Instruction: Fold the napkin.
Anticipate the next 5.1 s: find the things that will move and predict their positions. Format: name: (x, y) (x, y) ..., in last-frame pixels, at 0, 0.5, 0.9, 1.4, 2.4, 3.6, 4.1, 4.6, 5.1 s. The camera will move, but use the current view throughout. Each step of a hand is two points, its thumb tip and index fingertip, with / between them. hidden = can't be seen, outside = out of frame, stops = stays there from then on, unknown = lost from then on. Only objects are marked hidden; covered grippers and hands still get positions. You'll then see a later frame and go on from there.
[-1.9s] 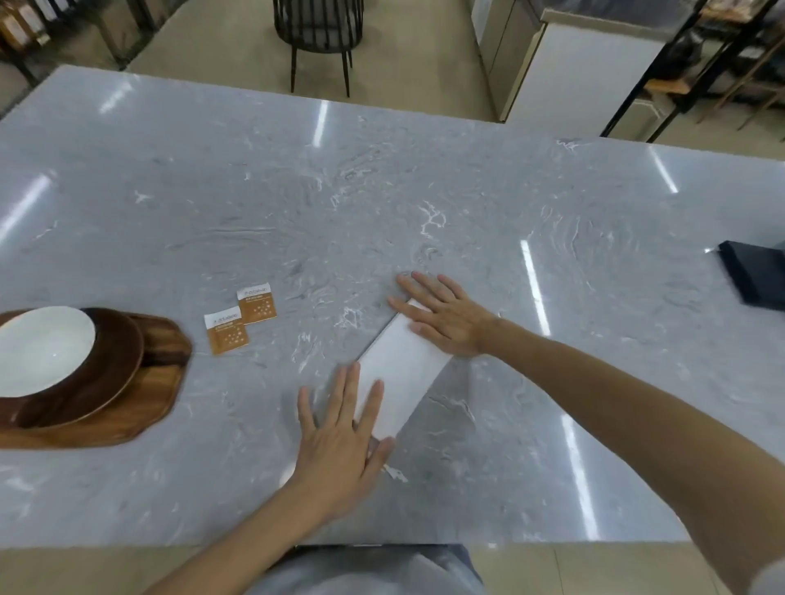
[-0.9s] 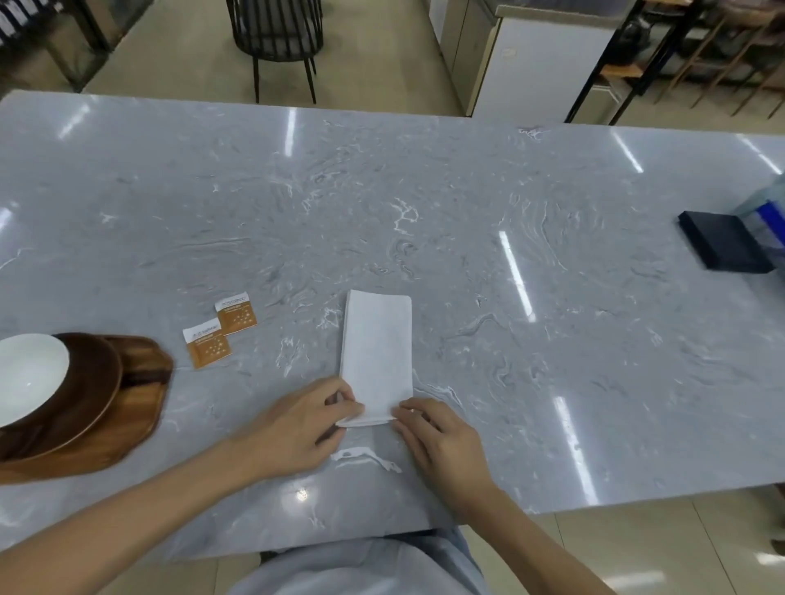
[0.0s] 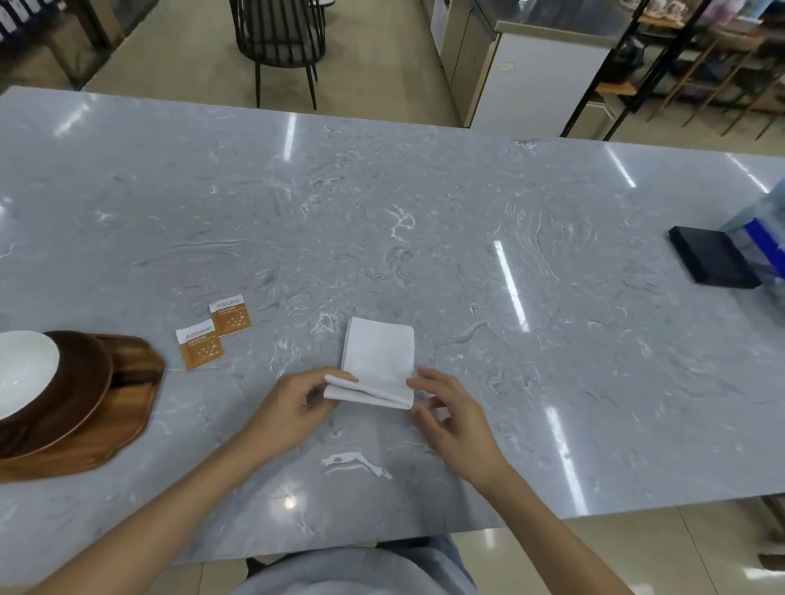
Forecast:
left hand: (335, 396)/(354, 381) (356, 361)/(354, 366) (353, 348)/(343, 347) (371, 358)/(371, 332) (363, 332)/(370, 324) (354, 398)/(364, 362) (359, 383)/(369, 372) (353, 359)/(355, 364) (360, 346)/(347, 338)
right hand: (416, 405)/(409, 383) (417, 375)/(409, 375) (413, 368)/(411, 381) (393, 356)/(400, 322) (395, 360)/(403, 325) (407, 378)/(407, 372) (403, 384)/(402, 379) (410, 363)/(410, 380) (412, 351)/(420, 364)

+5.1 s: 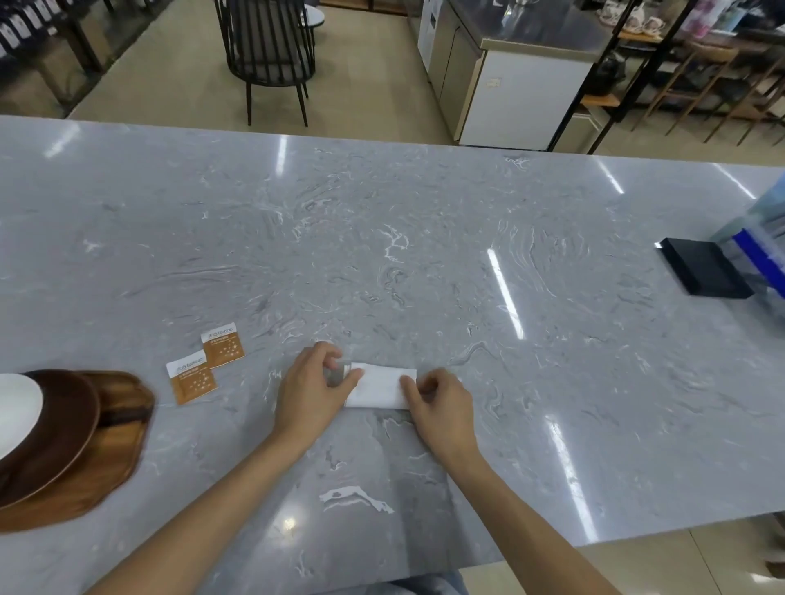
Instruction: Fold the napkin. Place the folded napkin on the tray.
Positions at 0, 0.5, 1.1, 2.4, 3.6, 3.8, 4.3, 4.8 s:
white paper napkin: (379, 386) (373, 390) (380, 392) (337, 464) outside outside outside outside
left hand: (356, 373)/(343, 365) (354, 381)/(353, 360) (360, 393)/(355, 370) (309, 457)/(302, 417) outside outside outside outside
right hand: (409, 377)/(418, 389) (398, 393)/(402, 363) (393, 398)/(403, 364) (367, 472)/(392, 419) outside outside outside outside

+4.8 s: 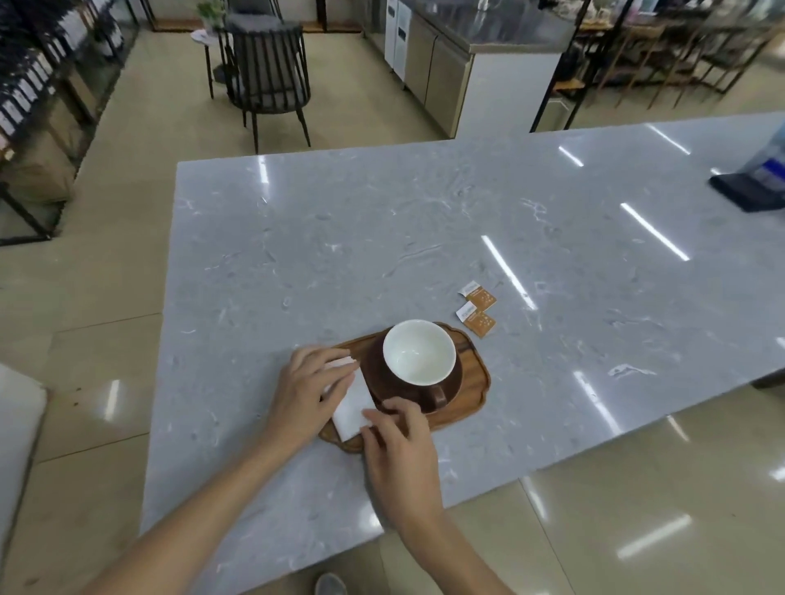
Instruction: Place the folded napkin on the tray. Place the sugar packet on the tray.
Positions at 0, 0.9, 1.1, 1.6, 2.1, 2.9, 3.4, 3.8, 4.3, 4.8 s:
orange and white sugar packet: (475, 319) (475, 319) (475, 319) (475, 319) (472, 319) (506, 301) (503, 334) (495, 351) (508, 344) (507, 363)
orange and white sugar packet: (477, 294) (477, 294) (477, 294) (477, 294) (477, 294) (477, 294) (477, 297) (476, 305) (516, 338) (511, 359)
left hand: (348, 375)/(355, 364) (346, 379)/(364, 351) (346, 378)/(363, 346) (370, 311)/(383, 287) (453, 292)/(453, 284) (515, 298)/(513, 293) (513, 332)/(512, 324) (506, 349)/(501, 340) (510, 343)/(510, 332) (531, 364)/(511, 356)
right hand: (369, 431)/(368, 412) (351, 429)/(358, 410) (350, 431)/(355, 411) (482, 345)/(474, 338) (482, 314)/(488, 302) (525, 295)/(521, 299) (495, 288)/(492, 288) (488, 306)/(485, 298) (531, 325)/(531, 327) (528, 342)/(521, 343)

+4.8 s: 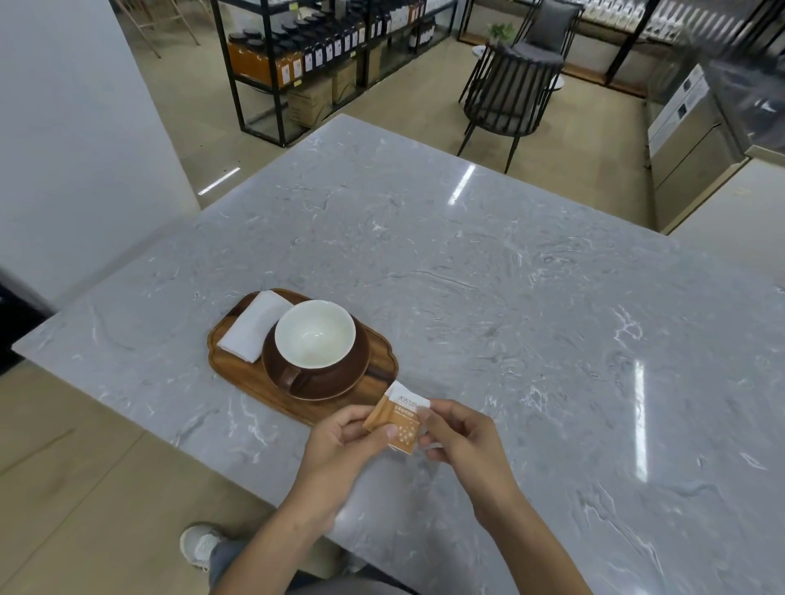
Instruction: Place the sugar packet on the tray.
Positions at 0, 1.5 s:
orange and white sugar packet: (391, 415) (368, 389)
orange and white sugar packet: (404, 418) (376, 385)
left hand: (396, 429)/(392, 408) (354, 426)/(361, 407)
right hand: (422, 411)/(413, 405) (380, 392)/(385, 373)

